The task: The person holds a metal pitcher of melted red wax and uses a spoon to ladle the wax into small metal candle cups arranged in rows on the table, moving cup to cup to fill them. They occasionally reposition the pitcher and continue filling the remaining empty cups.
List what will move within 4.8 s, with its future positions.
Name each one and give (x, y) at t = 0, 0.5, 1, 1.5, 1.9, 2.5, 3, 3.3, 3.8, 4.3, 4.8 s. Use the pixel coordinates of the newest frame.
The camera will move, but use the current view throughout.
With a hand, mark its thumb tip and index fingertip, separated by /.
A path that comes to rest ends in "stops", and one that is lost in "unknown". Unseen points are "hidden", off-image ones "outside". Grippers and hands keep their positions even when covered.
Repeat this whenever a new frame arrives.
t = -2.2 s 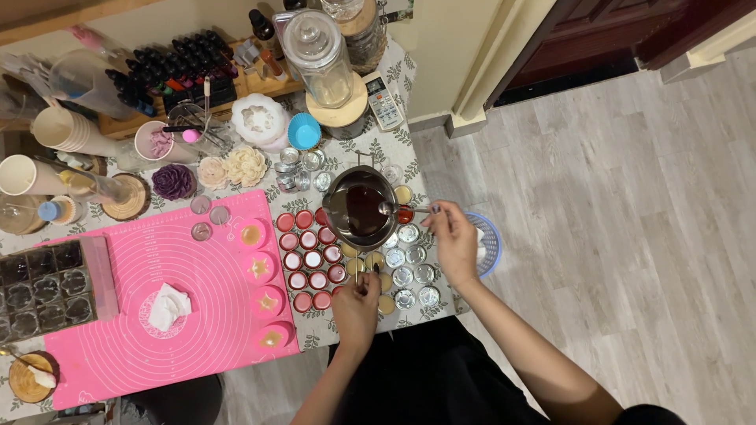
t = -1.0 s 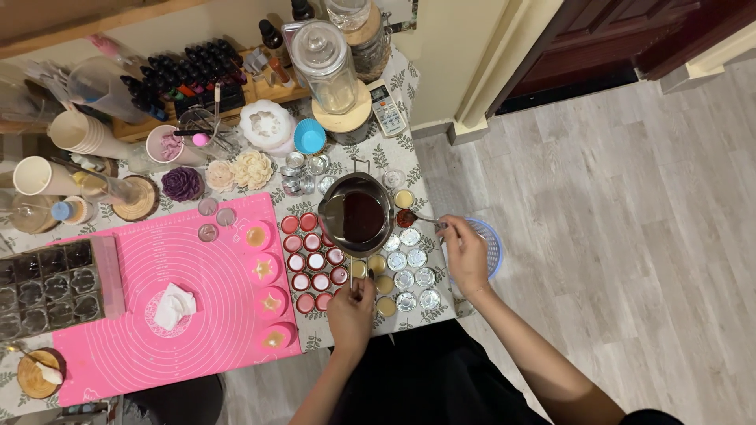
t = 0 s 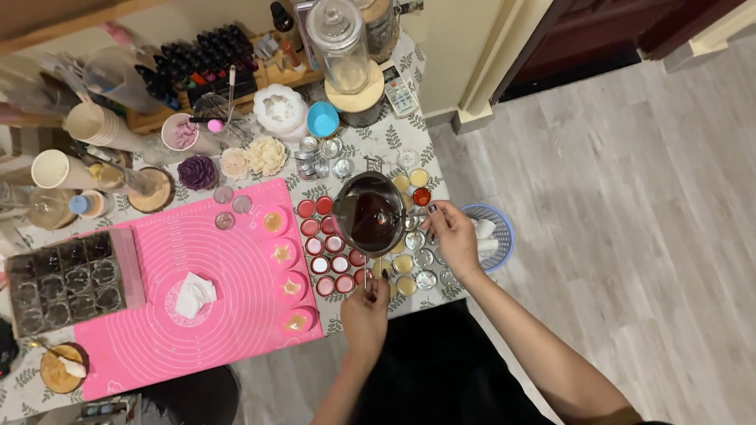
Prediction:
small metal spoon: (408, 216) (408, 216) (435, 216) (433, 221) (421, 217) (418, 217) (436, 216) (434, 217) (407, 225) (429, 219) (431, 222)
right hand: (432, 209)/(424, 209) (431, 209)/(423, 210) (462, 210)/(454, 212) (449, 223)/(444, 218) (445, 218)/(438, 215) (443, 211)/(434, 212) (457, 215)/(448, 215) (453, 218)/(447, 215) (426, 216)/(418, 216) (453, 215)/(443, 217) (450, 227)/(444, 223)

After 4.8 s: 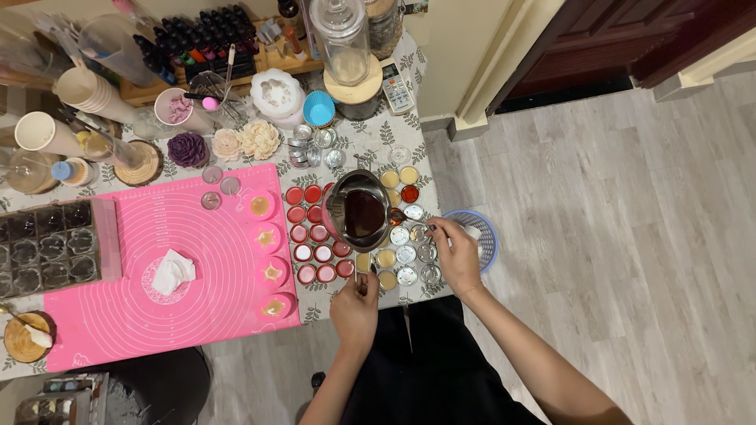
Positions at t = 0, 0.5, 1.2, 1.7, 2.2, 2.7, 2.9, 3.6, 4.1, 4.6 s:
metal wax melting pitcher: (359, 211) (360, 213) (357, 212) (360, 211) (367, 210) (375, 205) stops
small metal spoon: (417, 221) (404, 215) (413, 215) (419, 219) (412, 211) (416, 211) (431, 211) (438, 209) (411, 210) (436, 210)
left hand: (371, 274)/(368, 291) (373, 275)/(369, 289) (370, 275)/(368, 290) (372, 275)/(367, 290) (379, 274)/(376, 287) (385, 269)/(380, 281) stops
right hand: (435, 227)/(430, 223) (424, 213)/(416, 212) (439, 213)/(428, 214) (435, 224)/(428, 220) (434, 209)/(424, 210) (445, 207)/(432, 209) (460, 206)/(447, 210) (460, 215)/(450, 213) (435, 207)/(423, 210) (463, 209)/(452, 212)

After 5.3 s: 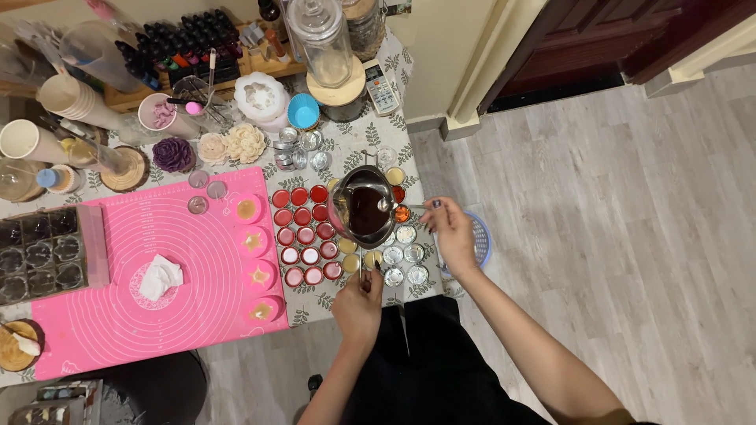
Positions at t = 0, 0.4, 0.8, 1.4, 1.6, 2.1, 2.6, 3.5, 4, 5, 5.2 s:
small metal spoon: (410, 205) (402, 209) (421, 213) (424, 215) (428, 211) (399, 211) (414, 211) (427, 212) (400, 213) (425, 214) (423, 219)
right hand: (435, 205)/(424, 206) (425, 205)/(415, 208) (449, 207)/(436, 211) (444, 221)/(435, 219) (452, 214)/(442, 215) (424, 207)/(413, 210) (443, 207)/(430, 212) (449, 220)/(439, 219) (421, 212)/(410, 215) (453, 216)/(441, 220) (444, 226)/(435, 224)

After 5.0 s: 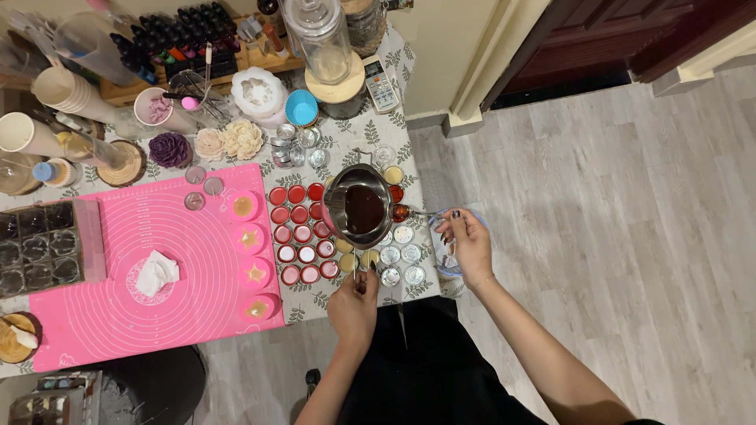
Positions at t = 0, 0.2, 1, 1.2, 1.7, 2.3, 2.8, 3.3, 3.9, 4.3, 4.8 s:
metal wax melting pitcher: (358, 207) (358, 207) (345, 219) (344, 217) (342, 218) (341, 218) (340, 221) (351, 232) stops
small metal spoon: (425, 213) (423, 218) (382, 222) (381, 223) (400, 218) (403, 227) (392, 221) (388, 232) (412, 228) (410, 236) (394, 231)
left hand: (372, 272)/(367, 286) (372, 272)/(368, 286) (360, 284)/(357, 296) (361, 284)/(358, 294) (359, 282)/(357, 295) (358, 282)/(359, 293) (359, 286)/(356, 298) (364, 297)/(361, 308) stops
right hand: (454, 215)/(442, 219) (445, 225)/(435, 222) (401, 220)/(391, 222) (401, 217)/(390, 221) (428, 214)/(416, 218) (420, 232)/(412, 228) (423, 216)/(410, 219) (412, 225)/(400, 227) (442, 221)/(429, 226) (429, 240)/(420, 236) (421, 227)/(410, 228)

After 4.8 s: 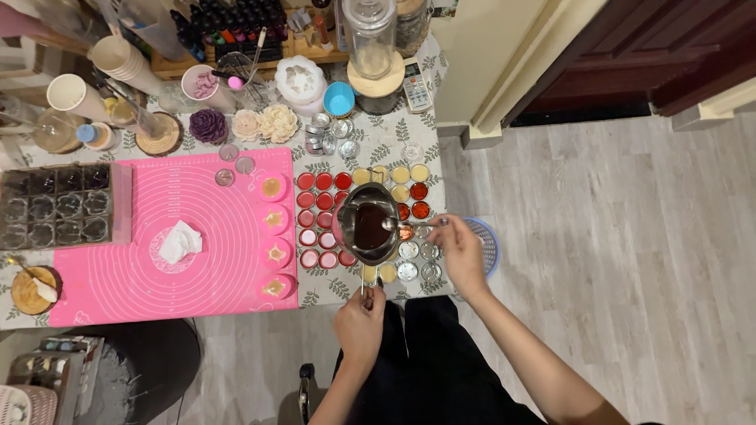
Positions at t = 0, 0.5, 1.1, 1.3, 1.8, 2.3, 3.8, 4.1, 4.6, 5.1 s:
small metal spoon: (416, 223) (406, 226) (429, 233) (425, 238) (402, 227) (423, 226) (409, 231) (429, 233) (430, 234) (415, 225)
right hand: (444, 221)/(432, 222) (433, 223)/(419, 224) (452, 238)/(441, 235) (443, 244)/(434, 238) (426, 223)/(414, 225) (454, 224)/(440, 226) (437, 226)/(423, 229) (457, 227)/(442, 231) (451, 238)/(441, 236) (444, 223)/(430, 225)

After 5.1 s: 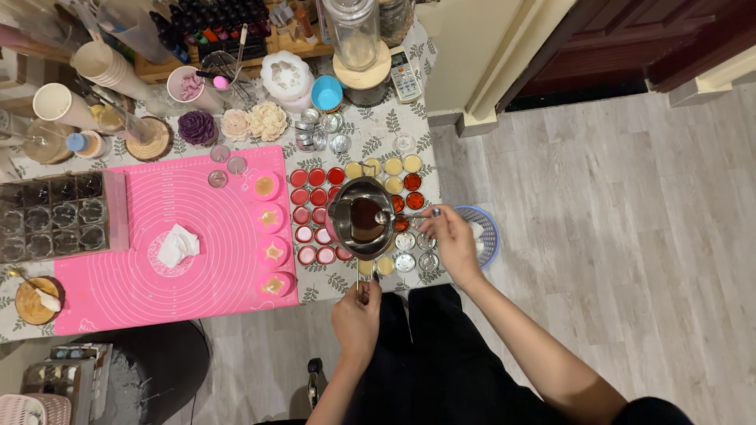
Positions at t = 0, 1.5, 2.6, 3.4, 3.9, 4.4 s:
metal wax melting pitcher: (363, 218) (358, 218) (360, 218) (361, 219) (379, 215) (387, 214)
small metal spoon: (408, 216) (426, 215) (420, 219) (432, 218) (418, 213) (425, 218)
left hand: (374, 283)/(370, 295) (372, 281)/(367, 295) (371, 283)/(368, 295) (372, 284)/(368, 295) (387, 280)/(382, 290) (393, 279)/(388, 290)
right hand: (436, 212)/(423, 215) (453, 213)/(441, 215) (450, 216)/(436, 219) (455, 220)/(441, 222) (442, 215)/(430, 212) (453, 213)/(440, 215)

